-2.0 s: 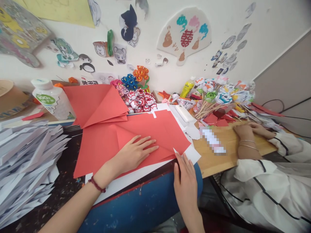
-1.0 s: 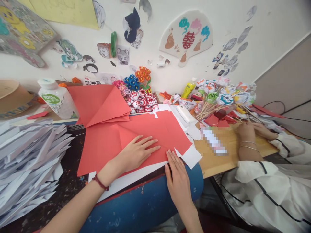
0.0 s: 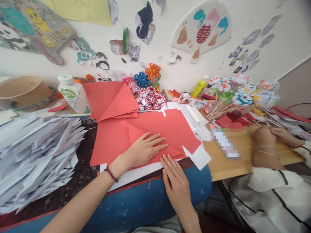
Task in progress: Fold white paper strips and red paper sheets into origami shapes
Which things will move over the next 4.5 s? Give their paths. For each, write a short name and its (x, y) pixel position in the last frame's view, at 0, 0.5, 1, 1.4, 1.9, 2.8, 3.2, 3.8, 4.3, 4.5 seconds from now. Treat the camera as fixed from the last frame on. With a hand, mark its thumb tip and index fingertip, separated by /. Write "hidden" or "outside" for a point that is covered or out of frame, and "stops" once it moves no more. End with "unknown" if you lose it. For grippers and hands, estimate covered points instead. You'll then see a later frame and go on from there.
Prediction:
left hand: (158, 151)/(169, 146) (157, 152)/(168, 146) (157, 152)/(168, 146) (149, 166)/(158, 155) (139, 173)/(151, 160) (136, 174)/(151, 160) (137, 176)/(152, 161) (127, 144)/(136, 133) (126, 131)/(133, 120) (125, 134)/(133, 122)

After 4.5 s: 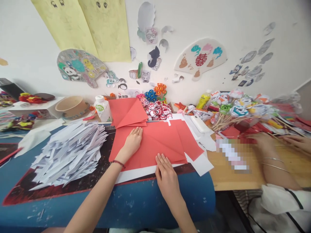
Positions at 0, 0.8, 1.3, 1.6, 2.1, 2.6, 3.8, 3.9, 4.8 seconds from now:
folded red paper sheet: (155, 150) (156, 150) (156, 149) (155, 149) (156, 150) (155, 150) (154, 149) (154, 148) (153, 139)
left hand: (136, 138)/(143, 129) (145, 145)/(152, 137) (143, 138)/(148, 130) (140, 160)/(147, 148) (140, 163)/(146, 152) (140, 162)/(146, 150) (137, 163)/(147, 150) (137, 163)/(147, 150) (133, 149)/(141, 145)
right hand: (159, 166)/(155, 156) (159, 166)/(155, 156) (160, 166)/(155, 156) (159, 165)/(156, 156) (139, 139)/(138, 135) (150, 142)/(147, 136) (152, 142)/(152, 133) (150, 138)/(152, 131) (165, 127)/(158, 129)

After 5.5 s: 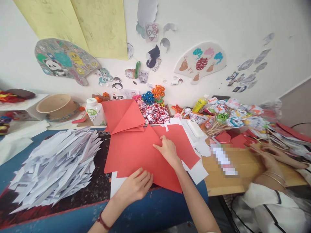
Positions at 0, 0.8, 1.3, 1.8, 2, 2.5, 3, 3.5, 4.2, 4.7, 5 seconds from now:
folded red paper sheet: (156, 160) (144, 141) stops
left hand: (149, 181)/(153, 177) (139, 157)/(140, 157) (131, 149)/(130, 146) (141, 158)/(150, 150) (140, 157)/(148, 148) (139, 157)/(145, 147) (151, 160)/(156, 150) (151, 161)/(156, 151) (151, 161)/(156, 152) (84, 148)/(76, 159) (72, 151)/(67, 162)
right hand: (155, 144)/(160, 141) (146, 165)/(144, 154) (158, 145)/(159, 143) (156, 140)/(156, 138) (158, 140)/(157, 138) (164, 157)/(156, 148) (167, 152)/(160, 143) (160, 164)/(154, 159) (161, 153)/(162, 157) stops

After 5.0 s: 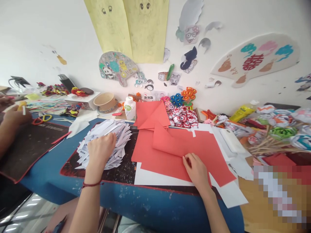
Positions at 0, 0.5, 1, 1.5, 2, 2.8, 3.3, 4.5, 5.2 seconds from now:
left hand: (114, 135)/(109, 142) (156, 151)/(156, 154) (162, 158)/(164, 161) (148, 147)/(148, 150) (132, 140)/(129, 145) (174, 154)/(182, 149) (174, 155)/(181, 149) (163, 143)/(165, 137) (163, 143)/(162, 139)
right hand: (185, 157)/(186, 161) (185, 157)/(186, 162) (186, 157)/(186, 161) (186, 157)/(187, 162) (186, 157)/(187, 162) (207, 156)/(204, 156) (194, 170)/(181, 154) (183, 164)/(175, 151) (175, 162)/(169, 151)

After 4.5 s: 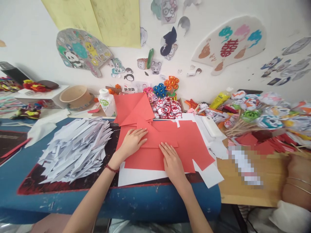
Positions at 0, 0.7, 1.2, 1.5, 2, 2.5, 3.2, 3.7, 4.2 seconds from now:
left hand: (146, 138)/(149, 132) (147, 138)/(146, 133) (147, 133)/(143, 134) (146, 132)/(144, 133) (146, 132)/(144, 133) (146, 133)/(143, 134) (143, 158)/(150, 148) (134, 160)/(140, 149) (135, 160)/(141, 149)
right hand: (168, 156)/(159, 144) (159, 156)/(153, 146) (161, 157)/(153, 146) (161, 156)/(152, 144) (161, 157)/(152, 145) (160, 156)/(152, 145) (161, 157)/(153, 146) (182, 156)/(176, 146) (185, 158)/(177, 146)

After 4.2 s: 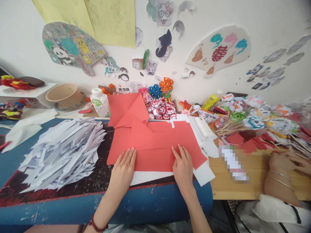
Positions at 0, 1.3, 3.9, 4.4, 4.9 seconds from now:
folded red paper sheet: (149, 138) (148, 139) (151, 144) (151, 144) (149, 141)
left hand: (130, 162)/(136, 151) (143, 145)/(146, 136) (181, 217)/(191, 204) (155, 150)/(164, 158) (145, 146)/(141, 138)
right hand: (180, 158)/(172, 147) (171, 156)/(163, 144) unknown

